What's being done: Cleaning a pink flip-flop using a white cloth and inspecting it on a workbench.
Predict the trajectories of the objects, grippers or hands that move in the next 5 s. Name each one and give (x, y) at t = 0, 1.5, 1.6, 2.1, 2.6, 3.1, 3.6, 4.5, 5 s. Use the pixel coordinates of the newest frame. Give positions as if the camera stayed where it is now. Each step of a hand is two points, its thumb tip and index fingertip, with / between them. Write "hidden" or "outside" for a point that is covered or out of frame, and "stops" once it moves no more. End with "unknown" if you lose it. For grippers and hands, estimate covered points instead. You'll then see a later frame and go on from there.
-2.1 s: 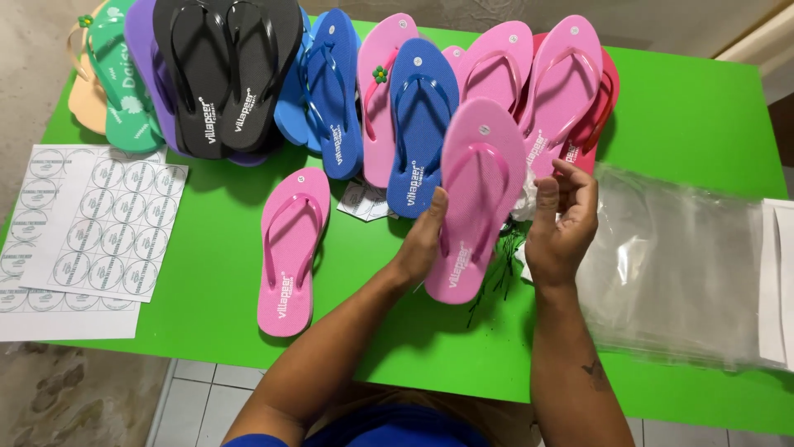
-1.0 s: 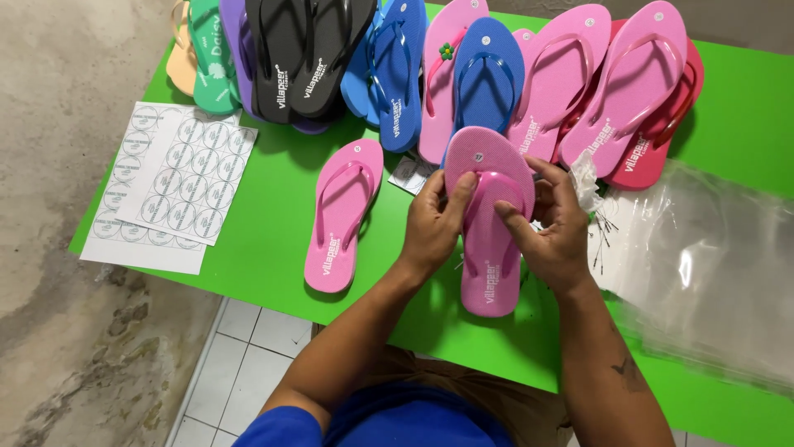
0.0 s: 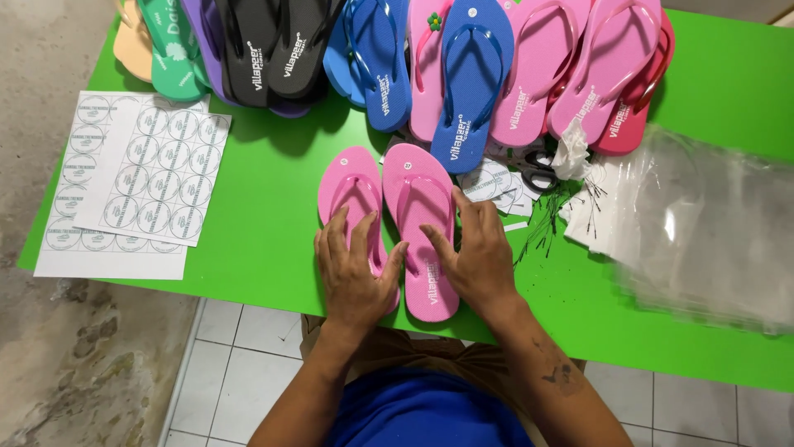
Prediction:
pink flip-flop: (422, 232) (430, 230) (430, 230) (430, 230) (430, 230) (430, 230) (436, 231) (446, 231) (445, 231)
pink flip-flop: (356, 228) (366, 223) (366, 223) (366, 223) (366, 223) (365, 224) (375, 229) (388, 227) (387, 228)
thin black tag fastener: hidden hidden hidden (500, 242) (497, 213) (428, 213) (402, 217) (430, 201) (431, 200)
left hand: (405, 243)/(371, 214) (506, 263)/(497, 270) (504, 249)/(493, 255) (485, 261)/(471, 269) (482, 276)/(469, 271) (387, 224)/(380, 212) (399, 218)/(390, 216) (426, 202)/(426, 198) (427, 201)/(428, 194)
right hand: (423, 225)/(456, 188) (566, 251)/(560, 245) (573, 255)/(570, 245) (529, 197)/(514, 206) (512, 218)/(505, 209) (436, 217)/(439, 218) (414, 212)/(415, 217) (431, 200)/(431, 194) (431, 202)/(431, 196)

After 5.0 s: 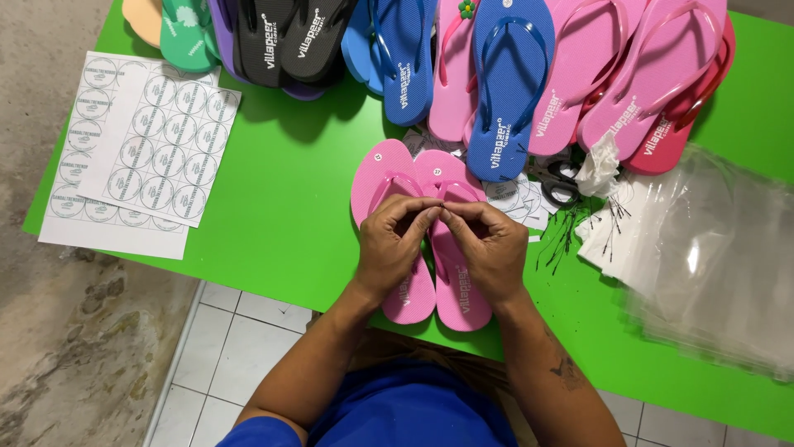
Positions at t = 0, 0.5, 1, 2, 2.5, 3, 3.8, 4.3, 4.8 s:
pink flip-flop: (453, 241) (454, 242) (453, 242) (456, 241) (458, 242) (455, 244) (432, 290) (487, 110) (471, 116)
pink flip-flop: (393, 231) (394, 232) (394, 231) (396, 231) (397, 232) (391, 234) (367, 261) (424, 72) (410, 78)
thin black tag fastener: (442, 206) (440, 207) (440, 206) (441, 208) (443, 208) hidden hidden hidden (410, 120)
left hand: (437, 207)/(440, 199) (435, 206)/(435, 201) (437, 208)/(436, 203) (439, 209)/(438, 210) (440, 208)/(440, 207) (432, 213)/(418, 181) (403, 259)/(397, 231) (483, 80)/(474, 32) (427, 214)/(408, 175)
right hand: (442, 209)/(443, 203) (442, 210)/(442, 205) (441, 210)/(444, 203) (443, 213)/(444, 214) (439, 212)/(442, 210) (501, 190)/(496, 183) (523, 188)/(517, 181) (580, 183)/(574, 175) (683, 244)/(703, 241)

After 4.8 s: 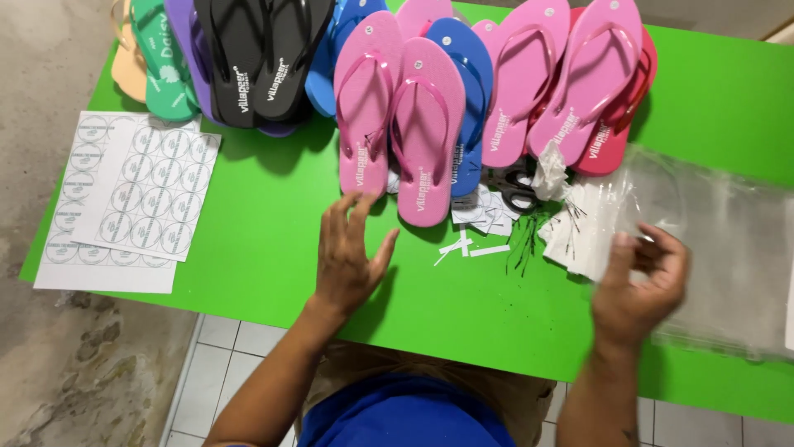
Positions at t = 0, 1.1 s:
left hand: (394, 229)/(371, 194) (421, 296)/(412, 269)
right hand: (628, 234)/(645, 229) (639, 291)/(643, 287)

